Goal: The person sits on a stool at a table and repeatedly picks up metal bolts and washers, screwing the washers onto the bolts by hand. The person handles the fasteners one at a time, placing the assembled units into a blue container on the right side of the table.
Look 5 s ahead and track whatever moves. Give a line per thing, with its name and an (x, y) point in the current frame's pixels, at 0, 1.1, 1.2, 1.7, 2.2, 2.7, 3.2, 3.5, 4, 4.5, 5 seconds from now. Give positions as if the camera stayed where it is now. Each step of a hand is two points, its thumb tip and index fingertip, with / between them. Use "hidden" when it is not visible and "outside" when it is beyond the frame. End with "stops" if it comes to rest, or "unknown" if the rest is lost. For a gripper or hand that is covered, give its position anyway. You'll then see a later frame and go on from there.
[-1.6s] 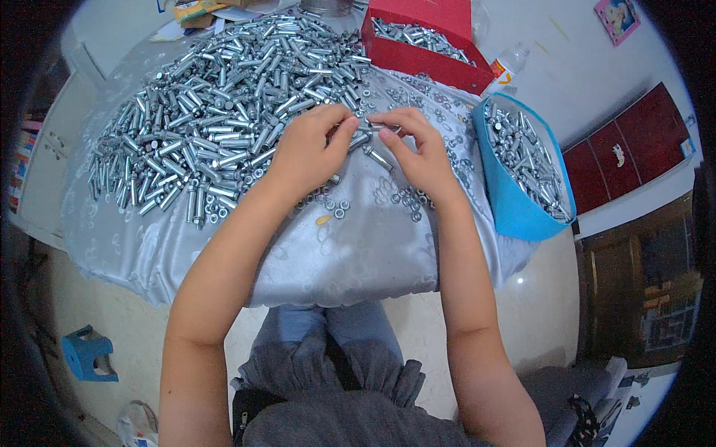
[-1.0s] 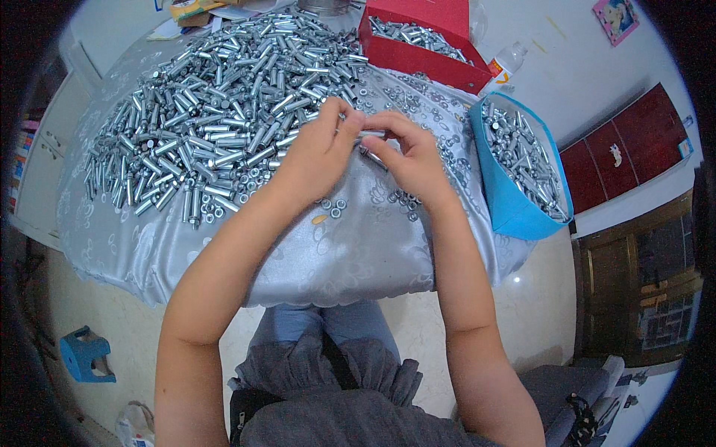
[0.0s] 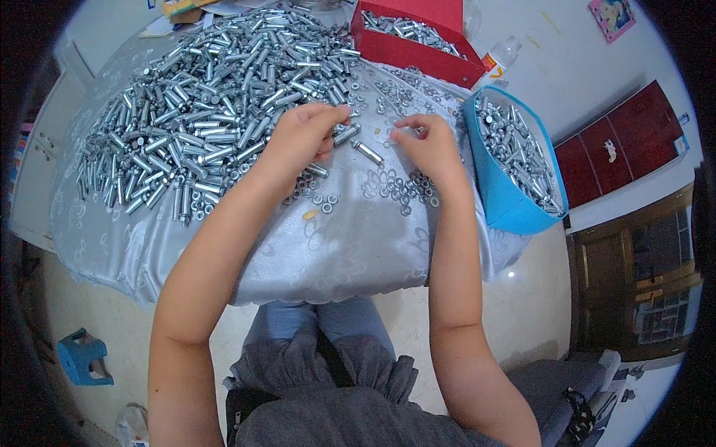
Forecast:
right hand: (397, 136)/(401, 128) (425, 129)/(427, 122) (426, 128)/(429, 121) (414, 125)/(417, 115) (396, 137)/(402, 127) (422, 122)/(430, 119) (424, 144)/(426, 137) (422, 147)/(424, 142) (427, 146)/(428, 142) (422, 147)/(423, 141) (420, 150)/(426, 146)

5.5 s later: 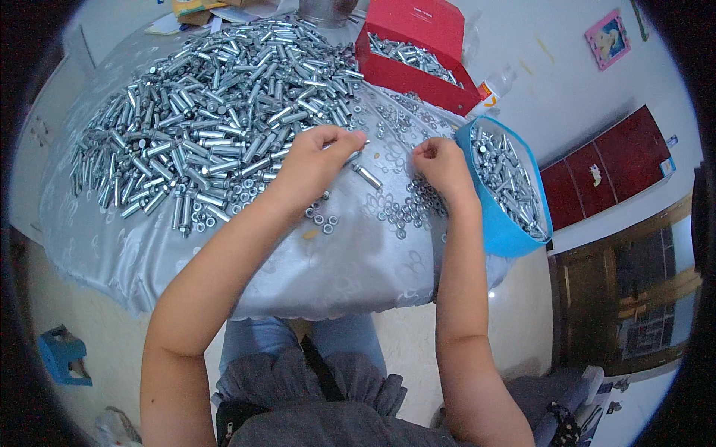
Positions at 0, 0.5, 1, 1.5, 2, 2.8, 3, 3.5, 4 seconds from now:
steel expansion bolt: (365, 142) (370, 154) (369, 158) (362, 156) (363, 161) (355, 160) (354, 159) (353, 157) (360, 153)
flat steel washer: (415, 154) (375, 155) (375, 161) (368, 156) (371, 159) (365, 158) (364, 156) (361, 155) hidden
left hand: (363, 134)/(358, 155) (369, 150)/(367, 164) (370, 149)/(358, 168) (360, 147)/(353, 163) (362, 149)/(355, 164) (354, 146)/(350, 162) (352, 146)/(346, 162) (352, 144)/(349, 160) (361, 138)/(360, 153)
right hand: (415, 157)/(418, 153) (385, 152)/(380, 143) (384, 161)/(378, 148) (373, 161)/(372, 150) (377, 162)/(373, 152) (373, 158)/(367, 152) (372, 156)/(366, 150) (370, 157)/(366, 151) (374, 152)/(370, 135)

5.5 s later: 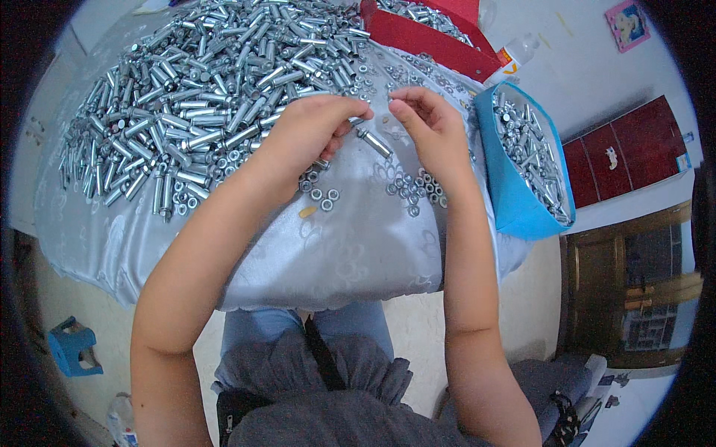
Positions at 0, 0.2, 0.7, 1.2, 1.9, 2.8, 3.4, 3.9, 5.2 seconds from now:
steel expansion bolt: (360, 120) (365, 119) (358, 115) (362, 110) (343, 105) (358, 111) (372, 125) (372, 128) (362, 129)
steel bolt sleeve: hidden hidden (326, 107) (329, 104) hidden (349, 112) (364, 123) (364, 127) (357, 129)
flat steel washer: hidden hidden (362, 115) (367, 110) hidden (360, 112) (376, 125) (377, 128) (368, 129)
small spring washer: (390, 102) (374, 109) hidden hidden hidden hidden hidden hidden hidden
steel hex nut: hidden hidden (372, 116) (375, 110) (354, 154) (376, 109) (387, 125) (387, 130) (376, 128)
left hand: (361, 105)/(367, 121) (368, 108)/(362, 129) (363, 91)/(356, 111) (364, 89)/(356, 115) (350, 80)/(341, 111) (356, 86)/(349, 112) (371, 99)/(368, 118) (370, 102)/(366, 125) (366, 103)/(362, 127)
right hand: (393, 108)/(393, 104) (378, 113)/(374, 102) (377, 121)/(375, 111) (376, 114)/(374, 108) (377, 151)/(379, 120) (378, 126)/(378, 104) (379, 139)/(385, 132) (384, 144)/(387, 126) (376, 146)/(380, 129)

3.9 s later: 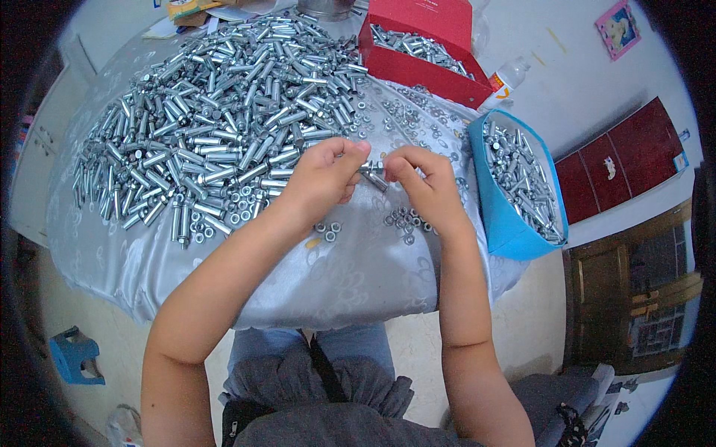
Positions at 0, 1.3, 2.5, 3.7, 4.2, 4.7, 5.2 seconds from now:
left hand: (366, 143)/(363, 163) (363, 143)/(359, 165) (373, 154)/(368, 165) (377, 227)/(391, 239) (239, 85)/(340, 101) (235, 89)/(283, 97) (215, 91)/(250, 90)
right hand: (379, 180)/(382, 163) (372, 183)/(376, 166) (379, 161)/(384, 191) (462, 120)/(445, 137) (371, 166)/(377, 174) (388, 151)/(393, 158) (373, 121)/(377, 118)

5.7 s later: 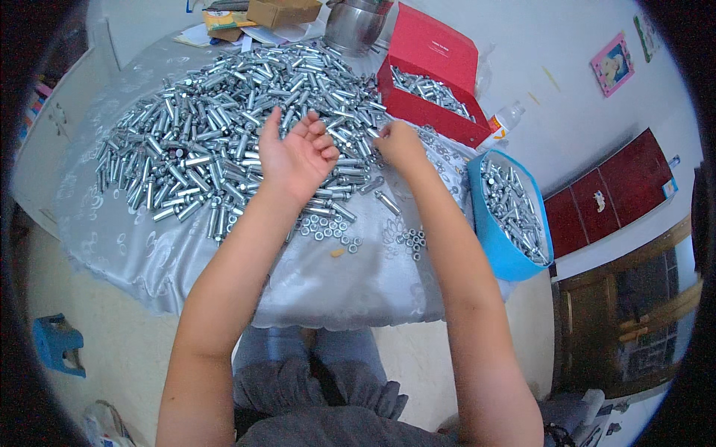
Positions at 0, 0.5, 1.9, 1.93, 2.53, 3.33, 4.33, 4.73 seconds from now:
steel bolt sleeve: (373, 134) (424, 152) (418, 152) (420, 152) (406, 163) (383, 177) (381, 177) (369, 174)
steel expansion bolt: hidden hidden (243, 67) (243, 67) (367, 168) (345, 171) (387, 177) (376, 169)
left hand: (280, 108)/(313, 115) (295, 115)/(319, 126) (237, 80)/(231, 77) (241, 74)/(235, 70) (363, 147)/(361, 154) (373, 166)/(367, 164) (384, 167)/(381, 183) (375, 163)/(374, 182)
right hand: (375, 143)/(384, 139) (412, 159)/(420, 156) (409, 158)/(417, 152) (410, 157)/(417, 151) (401, 169)/(400, 157) (381, 190)/(381, 167) (384, 185)/(383, 163) (411, 167)/(408, 162)

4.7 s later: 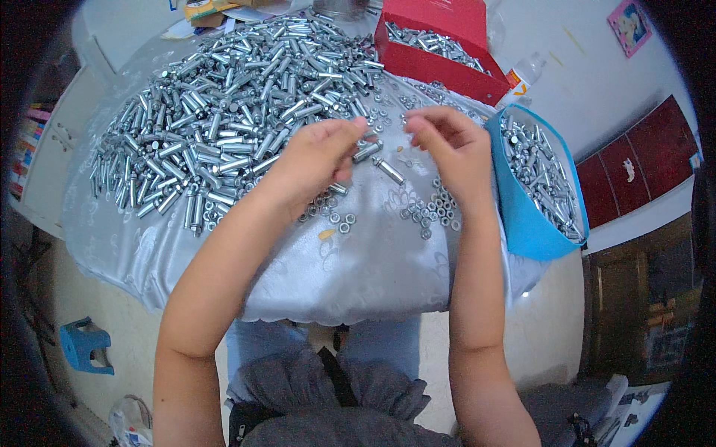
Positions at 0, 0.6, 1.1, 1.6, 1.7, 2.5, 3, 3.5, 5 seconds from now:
steel bolt sleeve: (360, 137) (339, 134) (340, 139) (340, 141) (339, 140) (345, 141) (362, 150) (358, 147) (356, 147)
steel expansion bolt: (368, 130) (354, 123) (355, 128) (356, 130) (356, 130) (360, 132) (375, 143) (370, 140) (370, 137)
flat steel washer: hidden hidden hidden (445, 178) (445, 177) (403, 152) (396, 150) (401, 149) (402, 146)
left hand: (365, 122)/(368, 147) (345, 118)/(354, 131) (348, 119)/(356, 136) (350, 122)/(358, 136) (349, 121)/(357, 136) (354, 123)/(362, 139) (372, 134)/(375, 150) (367, 130)/(371, 148) (368, 129)/(371, 147)
right hand: (412, 124)/(409, 119) (447, 178)/(451, 170) (450, 179)/(451, 168) (448, 178)/(459, 177) (447, 177)/(459, 177) (409, 149)/(404, 146) (401, 142)/(395, 140) (403, 138)/(395, 139) (398, 129)/(398, 134)

